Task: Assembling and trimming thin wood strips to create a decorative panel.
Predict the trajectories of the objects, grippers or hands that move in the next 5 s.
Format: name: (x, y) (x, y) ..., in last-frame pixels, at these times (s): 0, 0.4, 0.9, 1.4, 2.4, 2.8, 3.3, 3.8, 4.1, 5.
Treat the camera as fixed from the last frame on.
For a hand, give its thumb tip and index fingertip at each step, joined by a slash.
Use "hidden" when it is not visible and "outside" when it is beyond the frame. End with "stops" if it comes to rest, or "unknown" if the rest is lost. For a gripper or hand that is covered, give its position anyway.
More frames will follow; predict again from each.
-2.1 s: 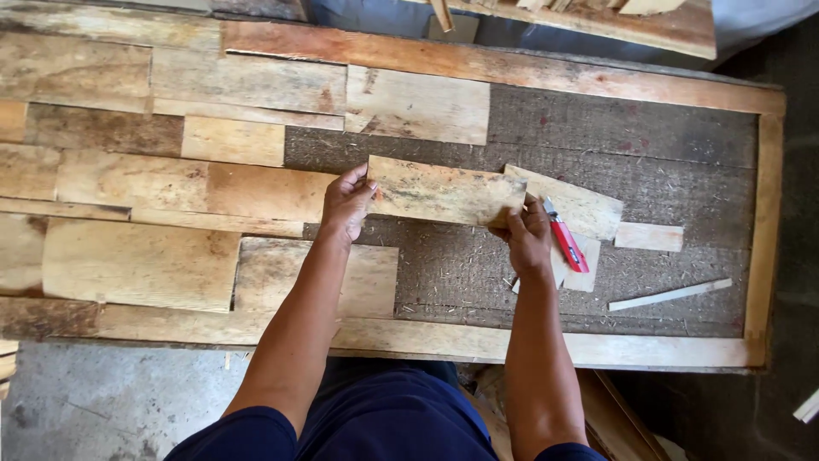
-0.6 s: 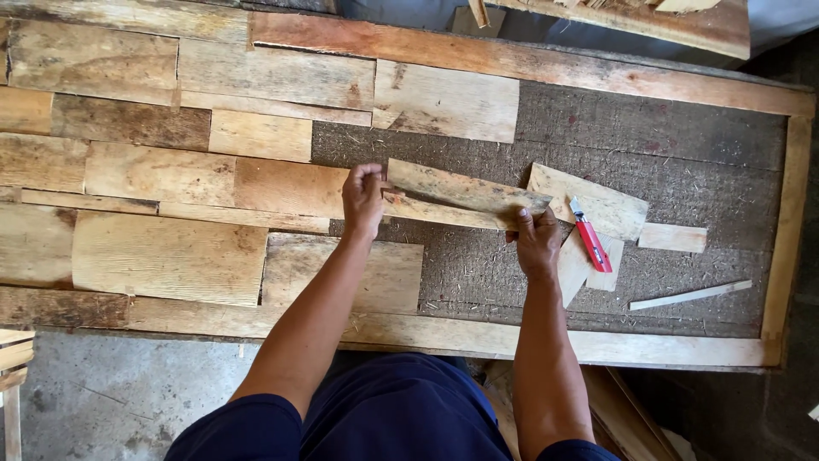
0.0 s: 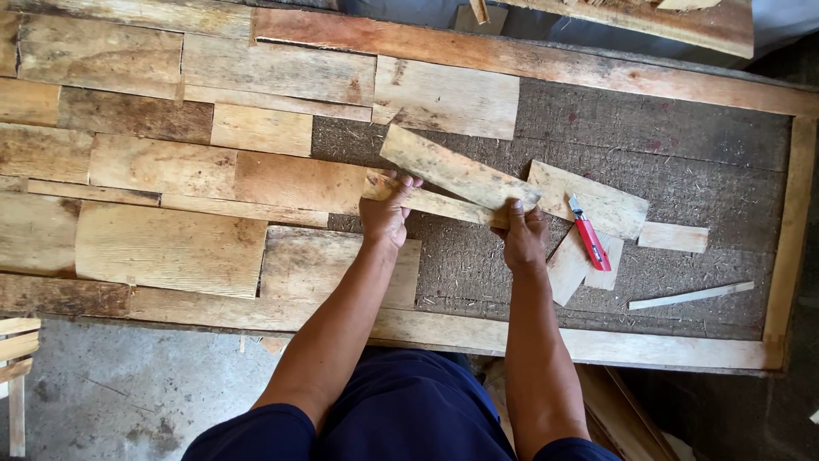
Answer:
stained wood veneer piece with a lengthwise split: (450, 181) (443, 186) (435, 185) (416, 180) (402, 170) (402, 163) (398, 142) (398, 134) (397, 155) (394, 154)
left hand: (409, 177)/(400, 171) (400, 177)/(393, 180) (395, 178)/(388, 179) (372, 171)/(368, 174) (357, 167)/(354, 173) (358, 159)/(358, 165) (321, 155)/(323, 159) (370, 165)/(360, 161) (392, 162)/(389, 164) (388, 160)/(384, 162)
right hand: (516, 198)/(507, 203) (505, 199)/(495, 199) (498, 196)/(489, 208) (495, 190)/(482, 197) (477, 184)/(471, 189) (474, 176)/(471, 186) (473, 154)/(469, 163) (468, 161)/(462, 170) (461, 194)/(456, 199) (461, 186)/(460, 194)

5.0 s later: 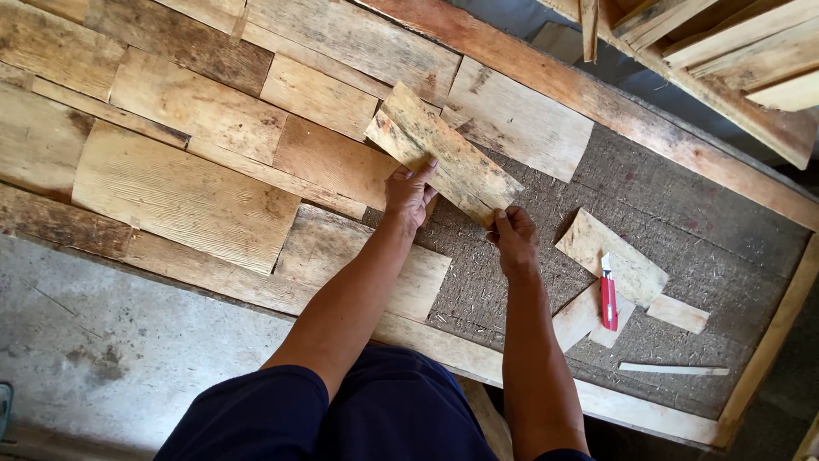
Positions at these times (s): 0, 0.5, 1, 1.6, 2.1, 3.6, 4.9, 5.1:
stained wood veneer piece with a lengthwise split: (443, 155) (440, 148) (439, 148) (451, 138) (449, 142) (444, 137) stops
left hand: (436, 161)/(429, 159) (431, 154)/(425, 153) (428, 153)/(423, 156) (419, 156)/(418, 157) (421, 180)/(412, 143) stops
right hand: (500, 210)/(496, 217) (508, 192)/(498, 195) (505, 187)/(496, 191) (516, 174)/(509, 178) (511, 177)/(505, 180) (504, 174)/(515, 160) (489, 157)/(494, 134) (522, 180)/(526, 180)

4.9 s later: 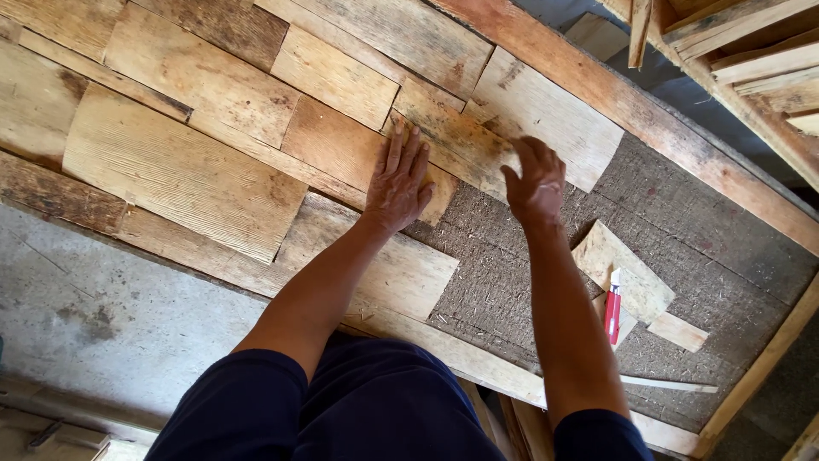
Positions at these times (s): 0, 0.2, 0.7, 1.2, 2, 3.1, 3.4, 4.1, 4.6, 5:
red utility knife: (613, 309) (613, 309) (613, 309) (613, 309) (613, 309) (613, 309) (613, 309) (609, 305) (629, 292) (472, 151)
left hand: (434, 185)/(424, 143) (436, 186)/(427, 143) (434, 187)/(426, 142) (437, 186)/(426, 142) (428, 185)/(419, 143) (427, 181)/(420, 144) (428, 182)/(419, 146) (442, 175)/(429, 131) (440, 163)/(426, 130) (440, 163)/(430, 132)
right hand: (505, 168)/(513, 145) (535, 194)/(539, 194) (514, 207)/(517, 208) (524, 206)/(525, 205) (527, 177)/(530, 183) (527, 174)/(529, 181) (527, 174)/(530, 180) (588, 309)/(618, 303) (621, 292)/(624, 283) (473, 161)/(475, 139)

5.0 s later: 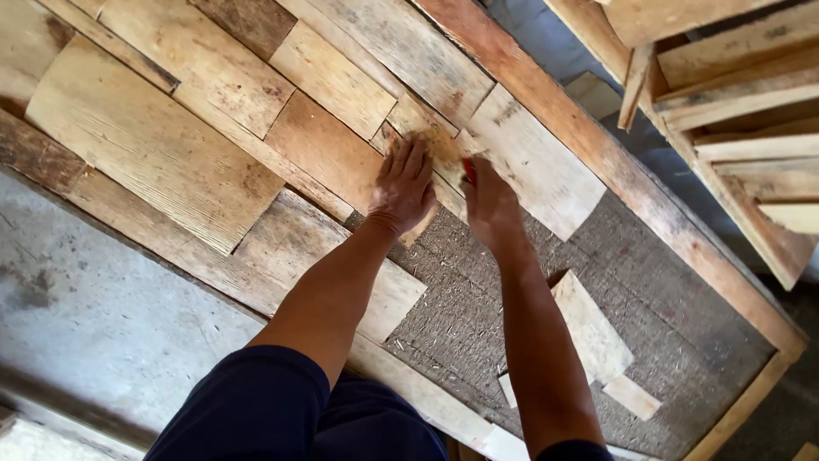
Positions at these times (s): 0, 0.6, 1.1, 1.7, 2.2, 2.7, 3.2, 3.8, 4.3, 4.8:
red utility knife: (468, 169) (421, 117) (423, 117) (424, 115) (429, 123) (448, 137) (466, 152) (479, 166) (486, 169) (495, 177)
right hand: (466, 180)/(471, 161) (437, 133)/(432, 112) (440, 134)/(434, 110) (442, 131)/(433, 109) (446, 138)/(440, 118) (460, 154)/(455, 139) (478, 170)/(474, 157) (490, 182)/(486, 162) (499, 189)/(494, 171) (512, 199)/(503, 180)

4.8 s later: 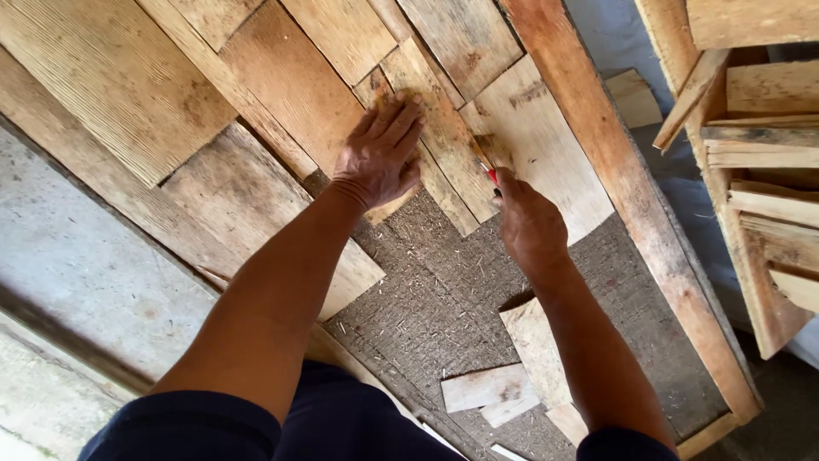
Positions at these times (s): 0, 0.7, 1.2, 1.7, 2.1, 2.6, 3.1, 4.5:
stained wood veneer piece with a lengthwise split: (439, 136) (440, 141) (440, 138) (441, 138) (442, 144) (439, 145) (429, 154) (422, 161)
red utility knife: (493, 175) (501, 189) (520, 210) (528, 225) (532, 239) (535, 292) (435, 113) (421, 97)
right hand: (504, 201)/(501, 177) (516, 213)/(511, 183) (529, 231)/(527, 206) (533, 247)/(530, 224) (536, 260)/(536, 235) (539, 301)/(538, 287) (437, 136)/(446, 103) (427, 120)/(435, 87)

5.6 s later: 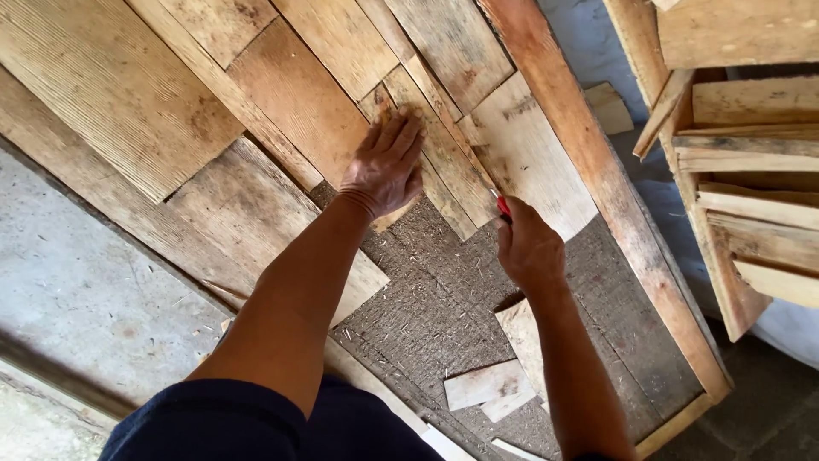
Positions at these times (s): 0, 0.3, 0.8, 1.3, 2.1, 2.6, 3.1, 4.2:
red utility knife: (503, 206) (512, 188) (574, 277) (580, 376) (491, 270) (483, 288) stops
thin tan veneer offcut strip: (450, 123) (452, 126) (534, 210) (573, 315) stops
left hand: (419, 158)/(421, 124) (421, 161)/(422, 124) (424, 161)/(422, 121) (426, 163)/(425, 118) (421, 145)/(419, 107) (422, 153)/(424, 112) (418, 151)/(419, 112) (420, 157)/(422, 118)
right hand: (496, 218)/(505, 195) (498, 198)/(512, 191) (554, 278)/(565, 278) (558, 373)/(570, 376) (475, 269)/(501, 277) (471, 226)/(475, 225) (461, 219)/(472, 214) (463, 221)/(472, 210)

